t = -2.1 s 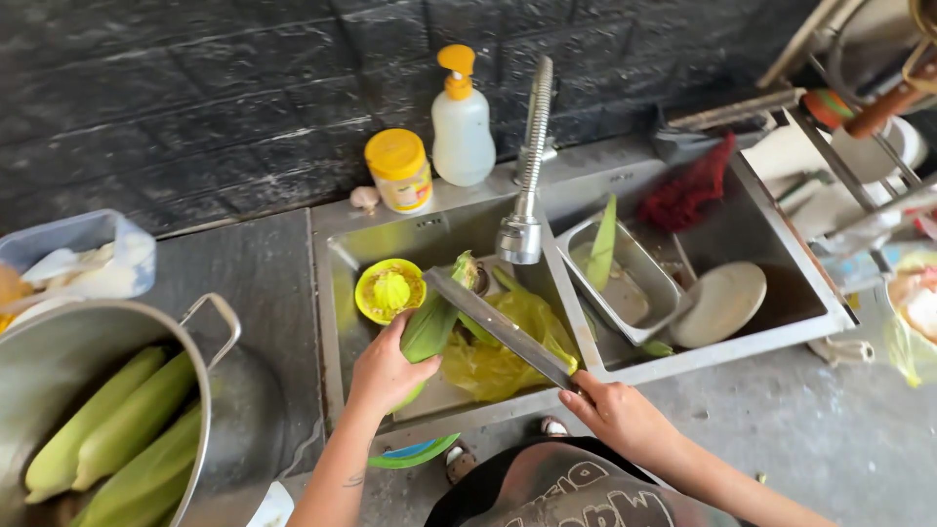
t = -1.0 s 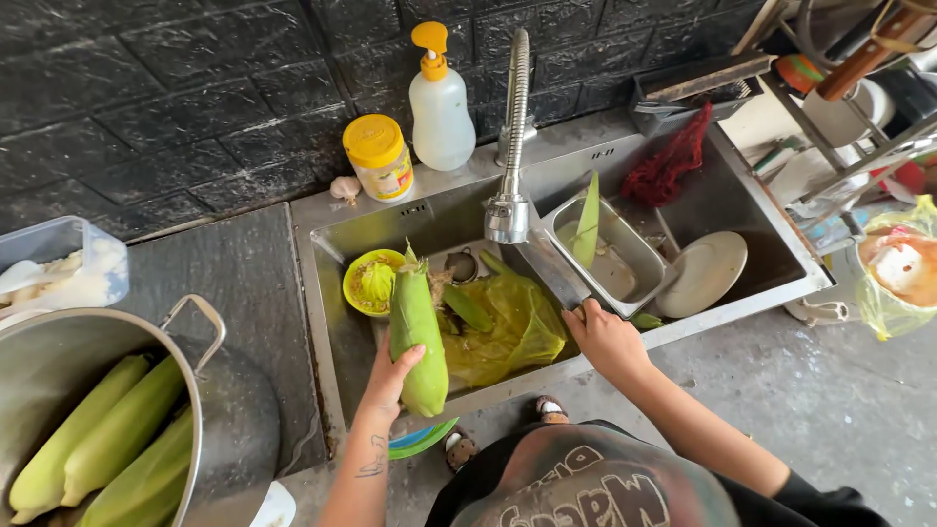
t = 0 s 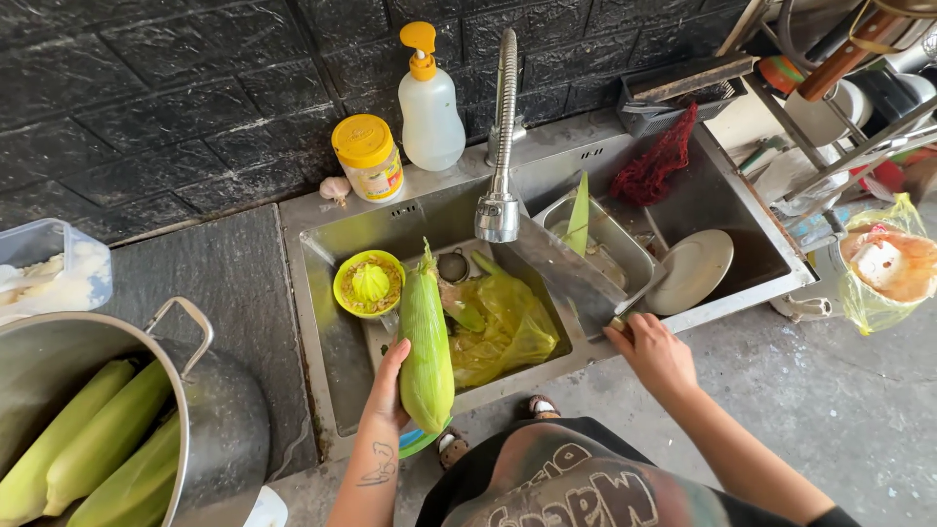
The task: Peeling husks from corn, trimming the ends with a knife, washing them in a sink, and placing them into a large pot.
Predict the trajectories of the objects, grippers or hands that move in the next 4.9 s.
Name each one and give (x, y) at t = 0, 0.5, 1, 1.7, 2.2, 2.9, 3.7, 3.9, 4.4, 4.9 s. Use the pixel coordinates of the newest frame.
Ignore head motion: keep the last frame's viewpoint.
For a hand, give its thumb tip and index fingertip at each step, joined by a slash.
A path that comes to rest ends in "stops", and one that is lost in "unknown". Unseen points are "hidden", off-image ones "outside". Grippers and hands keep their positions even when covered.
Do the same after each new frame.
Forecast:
ear of corn: (425, 348) (453, 347) (444, 355) (427, 333) (460, 275) (425, 299) (410, 302) (394, 304) (401, 316) (413, 319)
small green corn husk leaf: hidden hidden hidden (392, 315) (373, 346) hidden hidden hidden hidden hidden
left hand: (409, 338)/(413, 323) (437, 326)/(453, 328) (435, 339)/(432, 334) (410, 327)/(399, 328) (372, 320)/(326, 317) (406, 299)/(401, 277) (403, 323)/(417, 302) (426, 325)/(352, 297) (435, 339)/(378, 288) (439, 349)/(391, 292)
right hand: (606, 335)/(632, 335) (531, 307)/(540, 261) (484, 247)/(475, 257) (425, 270)/(436, 268) (480, 216)/(491, 219) (441, 301)/(444, 271) (461, 258)/(459, 257) (449, 284)/(445, 298) (436, 324)/(418, 261) (445, 298)/(423, 273)

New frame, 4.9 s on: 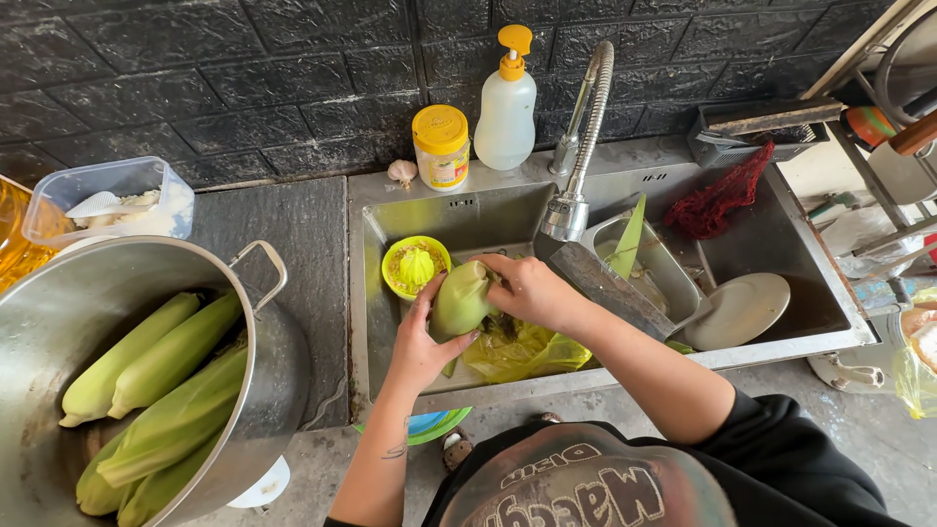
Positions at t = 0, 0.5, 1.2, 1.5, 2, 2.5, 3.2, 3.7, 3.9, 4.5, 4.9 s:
cleaver with wooden handle: (622, 297) (622, 297) (622, 297) (622, 297) (622, 297) (622, 297) (622, 297) (622, 297) (622, 297) (629, 315) (578, 317)
ear of corn: (460, 300) (463, 322) (458, 313) (431, 313) (414, 294) (428, 277) (155, 312) (152, 337) stops
ear of corn: (176, 419) (176, 419) (176, 419) (176, 419) (176, 419) (176, 419) (176, 419) (221, 394) (169, 403) (369, 341) (430, 314)
long green corn husk: hidden hidden (484, 294) (519, 258) (483, 328) stops
left hand: (477, 335)/(441, 272) (420, 293)/(466, 294) (455, 294)/(469, 286) (403, 294)/(451, 282) (381, 273)/(409, 270) (413, 254)/(384, 256) (141, 353)/(110, 273) (258, 411)/(242, 358) (190, 414)/(172, 356) (354, 319)/(382, 305) (452, 325)/(431, 290)
right hand: (492, 286)/(474, 260) (482, 239)/(482, 252) (483, 251)/(476, 235) (532, 211)/(532, 196) (529, 287)/(519, 262) (499, 334)/(499, 326) (543, 311)/(531, 300) (521, 311)/(511, 303) (529, 316)/(518, 305) (655, 379)/(676, 363) (605, 394)/(618, 384)

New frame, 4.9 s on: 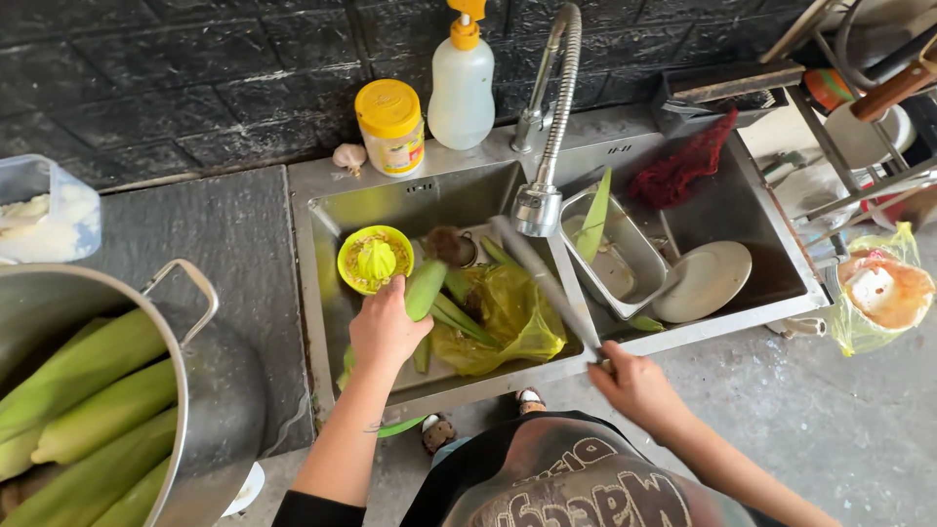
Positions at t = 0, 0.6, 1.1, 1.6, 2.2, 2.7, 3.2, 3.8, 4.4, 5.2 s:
cleaver with wooden handle: (556, 300) (471, 300) (487, 261) (594, 296) stops
ear of corn: (403, 310) (396, 321) (405, 313) (425, 303) (459, 284) (405, 285) (398, 267) (394, 264) (397, 269) (407, 277)
left hand: (428, 321)/(401, 285) (420, 326)/(400, 292) (427, 330)/(395, 299) (390, 256)/(417, 251) (451, 235)/(431, 240) (368, 239)/(359, 254) (344, 243)/(347, 236) (414, 254)/(344, 235) (418, 258)/(341, 238) (385, 274)/(380, 250)
right hand: (588, 375)/(600, 363) (510, 343)/(527, 349) (521, 296)/(532, 310) (620, 345)/(646, 340) (488, 277)/(494, 250) (488, 230)/(485, 228) (439, 301)/(441, 244) (479, 316)/(454, 267) (471, 323)/(447, 285) (471, 334)/(445, 295)

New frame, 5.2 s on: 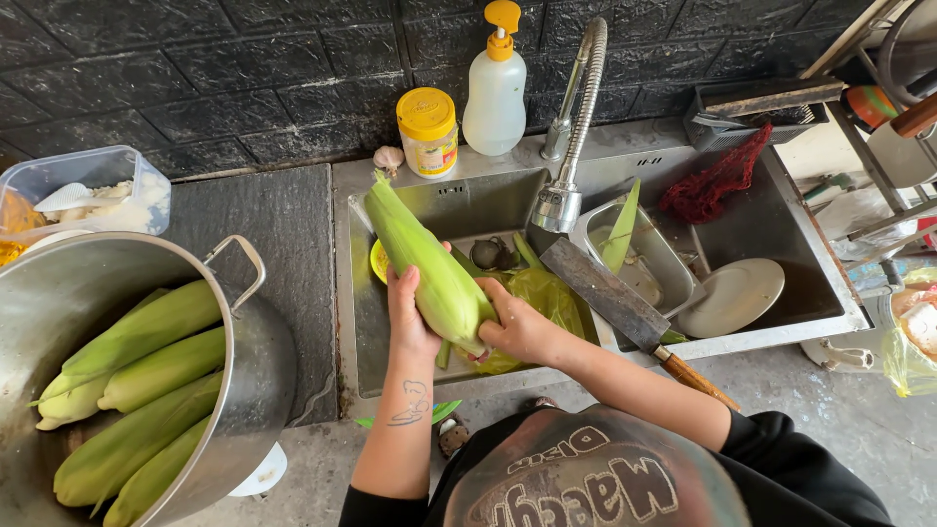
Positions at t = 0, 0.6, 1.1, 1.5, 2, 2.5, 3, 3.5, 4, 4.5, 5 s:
ear of corn: (432, 271) (433, 268) (411, 283) (385, 262) (421, 251) (203, 299) (135, 339) (161, 329) (102, 309) (110, 336) (110, 336)
ear of corn: (135, 438) (135, 438) (135, 438) (135, 438) (135, 438) (135, 438) (135, 438) (197, 408) (164, 424) (155, 428) outside
wide green corn husk: hidden hidden (489, 234) (514, 236) (499, 266) stops
left hand: (411, 264)/(408, 243) (448, 268)/(417, 256) (390, 271)/(400, 259) (397, 245)/(348, 255) (455, 260)/(394, 231) (240, 340)/(105, 283) (144, 345)/(145, 339) (162, 462)/(173, 361) (98, 357)/(101, 366) (154, 464)/(132, 416) (19, 475)/(31, 377)
right hand: (488, 328)/(466, 291) (505, 292)/(491, 268) (524, 273)/(514, 253) (514, 296)/(531, 263) (491, 324)/(491, 283) (492, 319)/(479, 296) (490, 308)/(476, 288) (506, 323)/(492, 300) (515, 335)/(501, 310) (527, 342)/(511, 319) (656, 335)/(649, 322)

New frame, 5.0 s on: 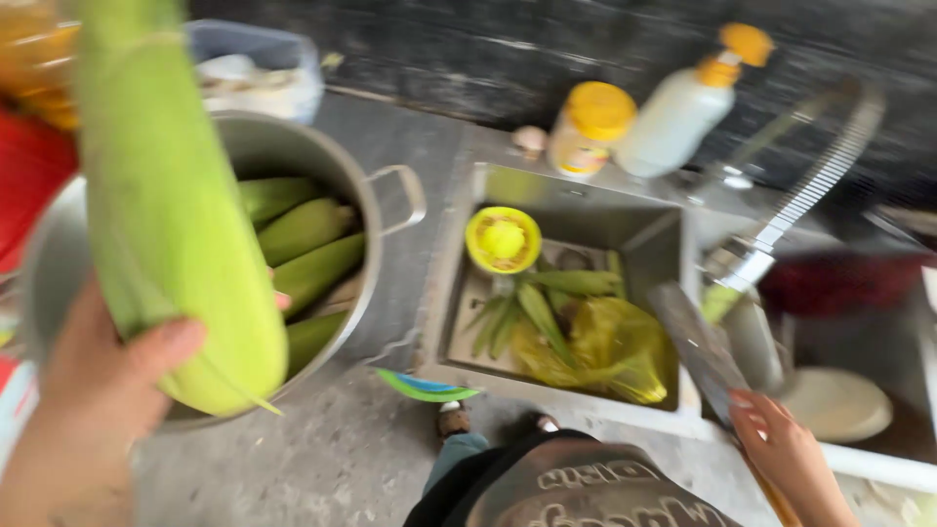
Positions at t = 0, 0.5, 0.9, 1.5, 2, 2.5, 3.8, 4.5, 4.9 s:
cleaver with wooden handle: (710, 366) (695, 363) (642, 347) (597, 321) (605, 301) (605, 256) (622, 279) (649, 332) (638, 318)
ear of corn: (173, 220) (556, 253) (556, 253) (528, 264) (531, 256) (523, 248) (524, 252) (536, 242) (532, 251)
left hand: (203, 333)/(213, 239) (561, 232)/(559, 233) (556, 232)/(547, 243) (534, 241)/(536, 254) (540, 224)/(540, 243) (546, 220)/(528, 234) (538, 227)/(528, 245) (534, 202)/(519, 232) (515, 233)/(509, 231)
right hand: (736, 415)/(730, 398) (714, 457)/(725, 451) (642, 408)/(651, 424) (603, 396)/(621, 404) (613, 369)/(617, 382) (605, 306)/(600, 328) (628, 344)/(615, 366) (685, 400)/(681, 390) (641, 374)/(643, 402)

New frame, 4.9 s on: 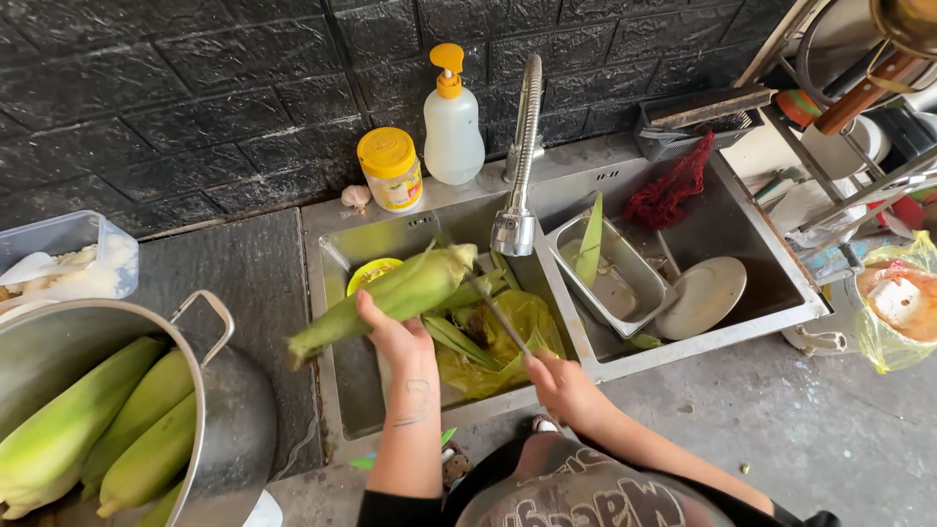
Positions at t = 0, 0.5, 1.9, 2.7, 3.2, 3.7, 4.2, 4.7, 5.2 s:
cleaver with wooden handle: (498, 315) (496, 325) (583, 302) (600, 313) stops
ear of corn: (388, 300) (386, 300) (418, 321) (451, 309) (456, 306) (485, 301) (468, 297) (460, 295) (449, 307)
pale green corn husk: hidden hidden hidden hidden (429, 272) (416, 333) hidden hidden hidden
left hand: (360, 294)/(368, 290) (358, 301)/(369, 281) (441, 322)/(407, 298) (426, 263)/(428, 273) (427, 284)/(435, 283) (381, 290)/(375, 281) (455, 293)/(446, 283) (464, 304)/(435, 277) (445, 293)/(433, 290)
right hand: (528, 359)/(543, 383) (525, 360)/(537, 388) (604, 351)/(628, 353) (463, 337)/(472, 297) (452, 330)/(457, 302) (488, 292)/(485, 290) (454, 297)/(465, 273) (475, 333)/(479, 279) (476, 298)/(464, 273)

